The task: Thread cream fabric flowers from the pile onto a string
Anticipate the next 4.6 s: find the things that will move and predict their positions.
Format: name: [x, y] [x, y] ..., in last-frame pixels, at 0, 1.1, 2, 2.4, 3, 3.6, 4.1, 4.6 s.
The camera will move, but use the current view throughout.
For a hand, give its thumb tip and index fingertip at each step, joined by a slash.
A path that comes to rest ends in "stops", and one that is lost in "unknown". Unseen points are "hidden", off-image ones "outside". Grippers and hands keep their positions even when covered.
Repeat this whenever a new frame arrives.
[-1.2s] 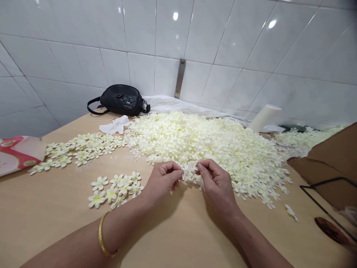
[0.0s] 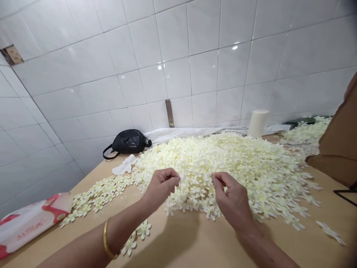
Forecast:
stack of cream fabric flowers: hidden hidden hidden hidden [185, 212] [160, 247] [188, 259] [188, 254]
cream fabric flower: [183, 179] [201, 186] [188, 159] [184, 154] hidden hidden hidden hidden
left hand: [182, 180]/[180, 186] [203, 183]/[201, 187] [184, 156]/[184, 162] [181, 155]/[182, 159] [120, 240]/[126, 229] outside outside outside
right hand: [213, 180]/[211, 186] [207, 182]/[205, 191] [203, 184]/[205, 194] [199, 193]/[196, 199] [189, 213]/[187, 214] [175, 256]/[160, 245] outside/[193, 258] outside/[189, 260]

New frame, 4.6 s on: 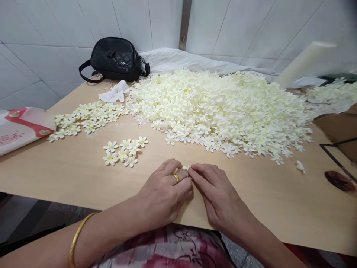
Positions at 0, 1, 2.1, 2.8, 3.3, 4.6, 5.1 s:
stack of cream fabric flowers: [186, 170] [186, 172] [188, 169] [187, 166] [189, 166] [204, 148] [201, 153]
left hand: [189, 188]/[190, 192] [176, 186]/[190, 181] [173, 170]/[183, 167] [184, 189]/[191, 180] [187, 170]/[187, 173] [207, 152]/[206, 149] [203, 155]/[199, 152]
right hand: [204, 188]/[186, 173] [203, 184]/[187, 170] [202, 182]/[185, 172] [201, 190]/[187, 172] [202, 188]/[184, 174] [210, 151]/[205, 147] [203, 154]/[205, 159]

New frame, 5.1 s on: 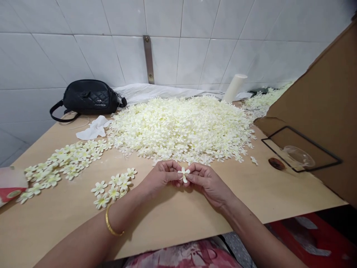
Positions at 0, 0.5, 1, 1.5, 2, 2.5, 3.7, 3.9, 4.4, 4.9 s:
stack of cream fabric flowers: [184, 174] [170, 164] [179, 173] [179, 172] [180, 171] [167, 162] [174, 154] [170, 156] [169, 153] [162, 149]
left hand: [185, 176]/[183, 174] [172, 165]/[169, 164] [177, 172]/[177, 169] [178, 172]/[180, 170] [180, 169]/[180, 175] [170, 155]/[168, 163] [177, 156]/[179, 156] [175, 156]/[175, 156] [167, 153]/[164, 153] [159, 148]/[157, 150]
right hand: [186, 175]/[188, 178] [181, 181]/[170, 165] [186, 173]/[184, 177] [180, 175]/[171, 165] [178, 172]/[182, 185] [166, 163]/[171, 173] [177, 149]/[168, 146] [172, 154]/[168, 148] [175, 151]/[173, 158] [190, 138]/[169, 147]

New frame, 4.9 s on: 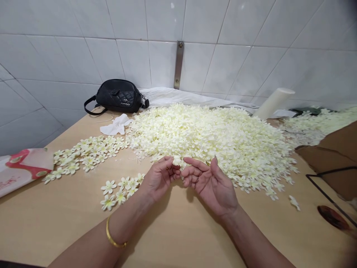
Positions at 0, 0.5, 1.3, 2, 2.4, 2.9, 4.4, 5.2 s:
stack of cream fabric flowers: [178, 162] [191, 176] [187, 175] [187, 177] [187, 176] [189, 173] [195, 174] [195, 174]
left hand: [175, 160]/[173, 162] [188, 173]/[186, 174] [185, 179]/[186, 169] [188, 175]/[189, 170] [189, 172]/[191, 170] [189, 178]/[188, 172] [172, 158]/[185, 160] [171, 156]/[187, 166]
right hand: [213, 158]/[188, 162] [194, 168]/[190, 177] [212, 159]/[188, 163] [211, 160]/[188, 169] [210, 161]/[187, 168] [191, 173]/[192, 181] [199, 166]/[192, 172] [199, 166]/[191, 170]

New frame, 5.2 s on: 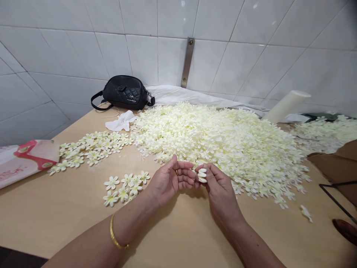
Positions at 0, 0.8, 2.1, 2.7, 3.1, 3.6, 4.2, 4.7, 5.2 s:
stack of cream fabric flowers: [201, 176] [195, 173] [192, 169] [190, 176] [194, 173] [193, 170] [191, 169] [187, 168] [185, 172]
cream fabric flower: hidden hidden hidden hidden hidden [204, 168] [233, 129] hidden hidden
left hand: [177, 155]/[193, 166] [197, 176]/[192, 182] [191, 171]/[190, 174] [192, 167]/[189, 181] [197, 177]/[191, 179] [194, 172]/[188, 178] [191, 167]/[188, 174] [188, 163]/[181, 170] [183, 163]/[181, 173]
right hand: [206, 167]/[196, 171] [199, 170]/[198, 177] [197, 179]/[194, 168] [196, 178]/[192, 185] [201, 172]/[200, 181] [207, 168]/[206, 172] [243, 125]/[238, 134] [230, 128]/[223, 130] [191, 170]/[184, 174]

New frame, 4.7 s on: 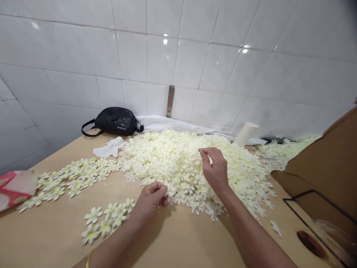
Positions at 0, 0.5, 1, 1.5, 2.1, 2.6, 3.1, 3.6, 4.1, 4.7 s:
cream fabric flower: hidden hidden hidden [185, 181] [211, 148] hidden hidden hidden hidden hidden
cream fabric flower: hidden hidden hidden hidden hidden hidden hidden hidden [179, 188] [208, 150]
left hand: [170, 185]/[165, 194] [166, 186]/[165, 196] [171, 193]/[168, 197] [169, 191]/[166, 195] [169, 188]/[164, 194] [168, 192]/[165, 198] [169, 193]/[167, 197] [169, 193]/[167, 197] [168, 194]/[165, 196] [169, 189]/[164, 193]
right hand: [202, 153]/[198, 155] [174, 193]/[168, 197] [177, 189]/[177, 199] [186, 179]/[185, 185] [215, 148]/[212, 152] [181, 188]/[179, 187] [176, 195]/[173, 205] [175, 191]/[175, 202] [182, 186]/[182, 196] [213, 149]/[211, 153]

